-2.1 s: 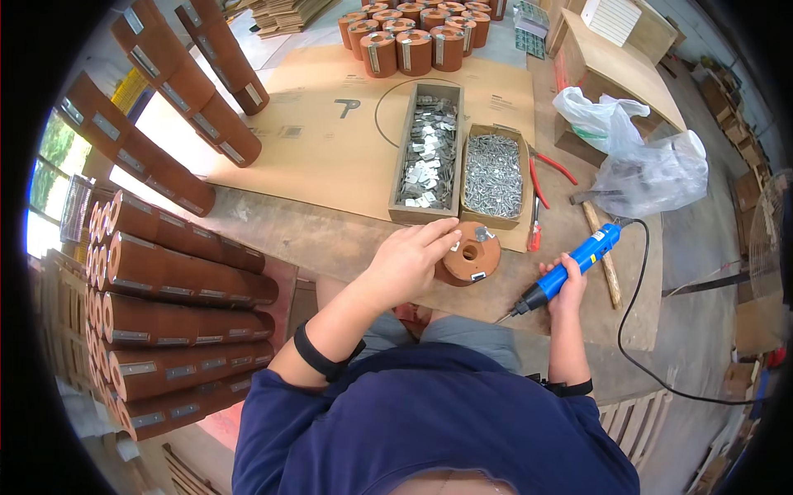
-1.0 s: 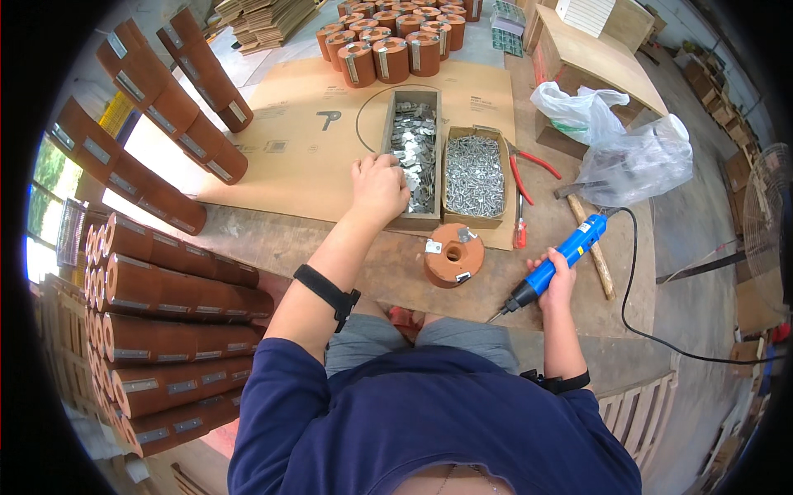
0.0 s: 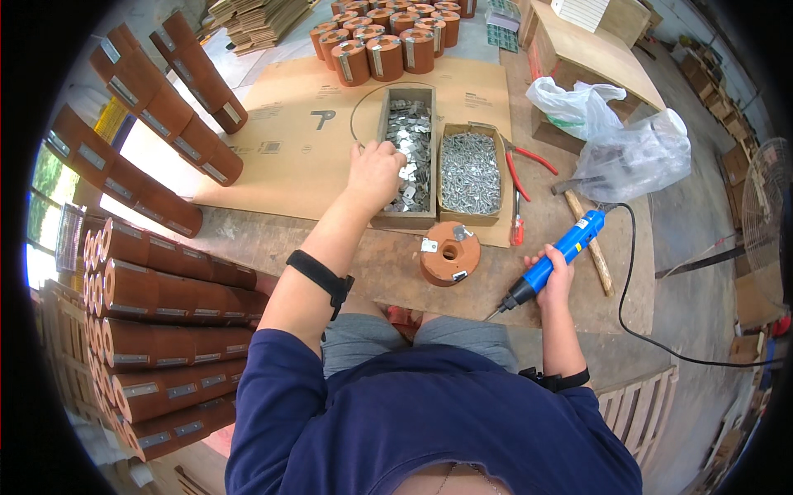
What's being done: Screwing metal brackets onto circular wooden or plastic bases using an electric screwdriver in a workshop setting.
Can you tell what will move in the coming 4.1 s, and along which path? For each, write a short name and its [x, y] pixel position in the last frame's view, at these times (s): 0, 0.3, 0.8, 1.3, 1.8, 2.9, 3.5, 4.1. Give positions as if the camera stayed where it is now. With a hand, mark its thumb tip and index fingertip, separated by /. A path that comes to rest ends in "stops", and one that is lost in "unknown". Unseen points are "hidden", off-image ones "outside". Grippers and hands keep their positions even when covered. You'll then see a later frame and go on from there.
small metal bracket: hidden hidden [403, 186] [430, 226] [459, 272] [447, 276] stops
left hand: [396, 181]/[400, 171] [403, 190]/[405, 185] [416, 190]/[413, 180] [457, 281]/[462, 277] [460, 283]/[459, 262] [448, 285]/[445, 267] [446, 281]/[441, 250] [460, 195]/[460, 181]

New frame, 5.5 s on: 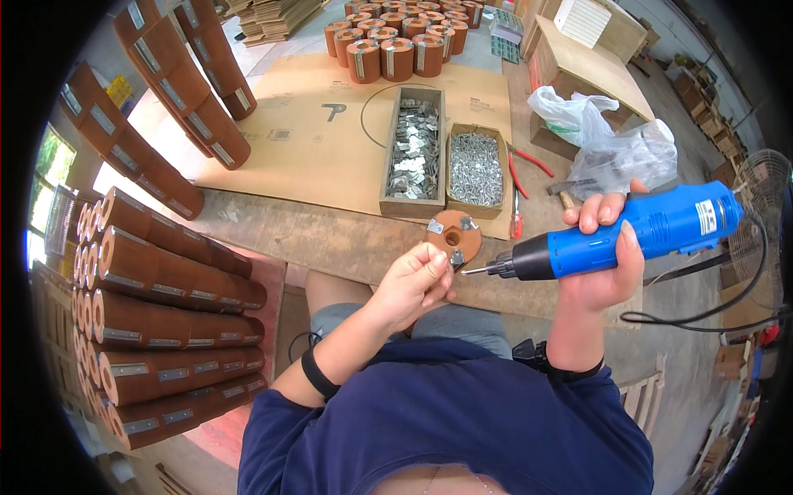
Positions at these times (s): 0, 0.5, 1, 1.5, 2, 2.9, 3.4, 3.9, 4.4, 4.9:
blue electric screwdriver: [613, 239] [612, 240] [611, 242] [594, 186] [566, 175] [547, 146] [547, 144] [586, 180] [552, 246] [548, 244]
left hand: [441, 257]/[441, 268] [442, 271]/[447, 258] [455, 279]/[461, 276] [460, 271]/[466, 249] [456, 272]/[461, 244] [465, 272]/[455, 247] [463, 273]/[453, 249] [462, 270]/[454, 246] [451, 269]/[452, 238] [447, 277]/[435, 221]

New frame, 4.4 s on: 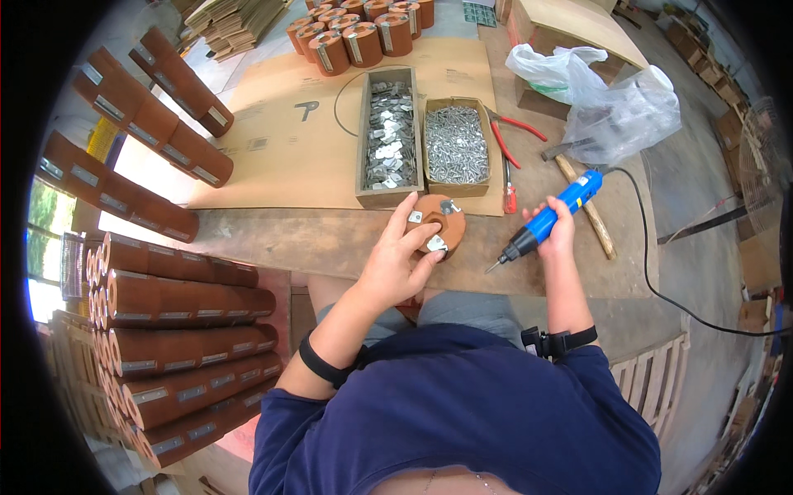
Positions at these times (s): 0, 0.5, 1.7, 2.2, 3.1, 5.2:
brown cylindrical base: [436, 225] [436, 227] [409, 182] [296, 95] [298, 75] [294, 60]
small metal bracket: [436, 244] [436, 245] [390, 200] hidden hidden hidden
left hand: [439, 257]/[435, 224] [437, 265]/[414, 208] [408, 216]/[395, 180] [308, 101]/[289, 89] [309, 76]/[267, 80] [132, 86]/[110, 86]
right hand: [549, 198]/[546, 201] [541, 201]/[543, 202] [541, 207]/[543, 204] [541, 211]/[546, 207] [543, 215]/[541, 218] [544, 209]/[543, 213]

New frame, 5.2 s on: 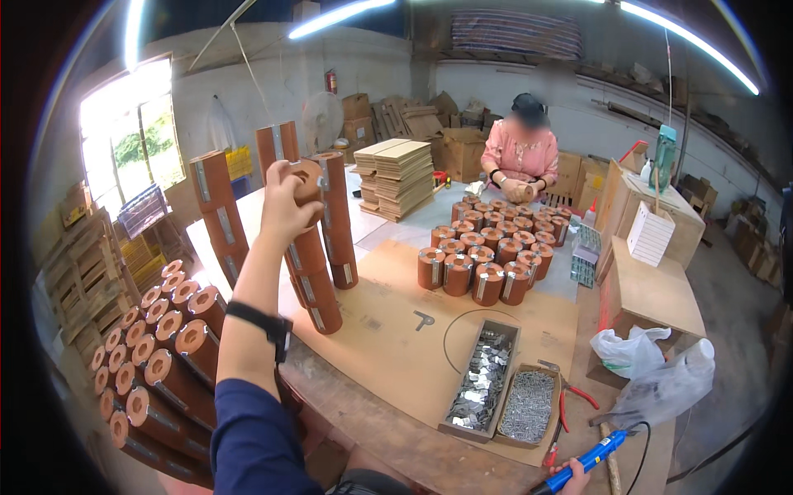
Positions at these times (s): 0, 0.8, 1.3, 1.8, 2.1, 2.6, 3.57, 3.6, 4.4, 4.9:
brown cylindrical base: [302, 189] [468, 466] [495, 462] stops
left hand: [317, 204]/[300, 184] [455, 482]/[465, 467] [475, 481]/[497, 462] [491, 486]/[483, 437] [487, 488]/[485, 437] [492, 487]/[519, 452] outside/[511, 464] outside/[509, 468] [486, 486]/[488, 438] [494, 407]/[496, 394]

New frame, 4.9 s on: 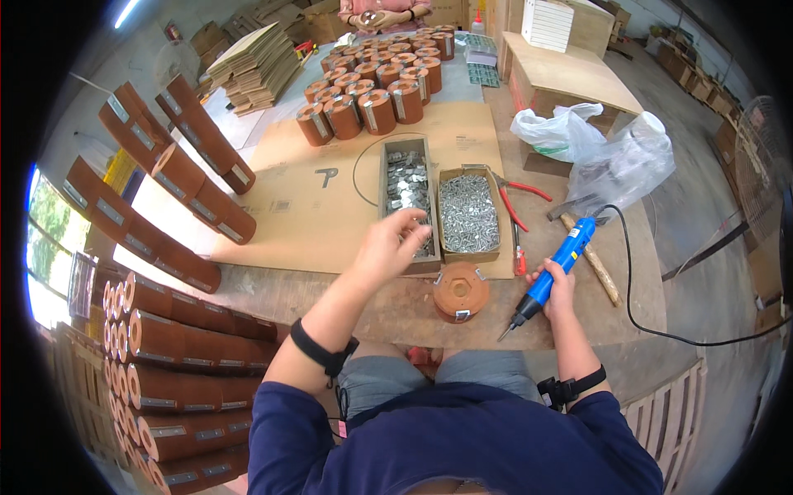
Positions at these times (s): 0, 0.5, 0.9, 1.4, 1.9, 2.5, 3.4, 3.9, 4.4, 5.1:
left hand: [427, 232]/[423, 217] [411, 234]/[402, 218] [403, 230]/[399, 219] [451, 262]/[449, 257] [460, 262]/[447, 258] [461, 268]/[459, 265] [456, 311]/[457, 304] [462, 323]/[458, 298] [462, 333]/[457, 311] [462, 330]/[459, 312]

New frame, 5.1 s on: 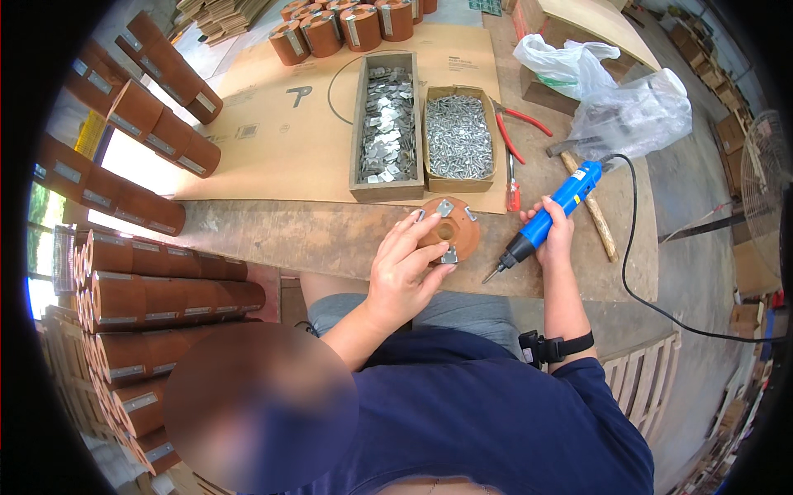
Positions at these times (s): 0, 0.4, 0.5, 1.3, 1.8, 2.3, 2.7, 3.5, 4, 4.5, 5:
blue electric screwdriver: [551, 214] [554, 213] [553, 212] [549, 211] [553, 207] [681, 243] [662, 261] [655, 251] [657, 251] [612, 181] [596, 171]
small silver screw: hidden hidden hidden hidden hidden [462, 254] [447, 274] [451, 270] [459, 262] hidden hidden
left hand: [446, 267]/[443, 246] [466, 221]/[450, 168] [457, 177]/[455, 148] [453, 159]/[451, 154] [455, 143]/[452, 137] [449, 263]/[450, 252] [442, 277]/[445, 269] [443, 276]/[446, 268] [448, 270]/[454, 259] [435, 258]/[455, 239] [445, 264]/[456, 238]
right hand: [547, 198]/[546, 198] [547, 199]/[547, 199] [546, 198]/[546, 198] [543, 197]/[545, 197] [550, 193]/[548, 195] [688, 253]/[700, 161] [652, 270]/[682, 169] [645, 259]/[672, 161] [608, 272]/[646, 153] [500, 207]/[556, 134] [485, 205]/[535, 128]

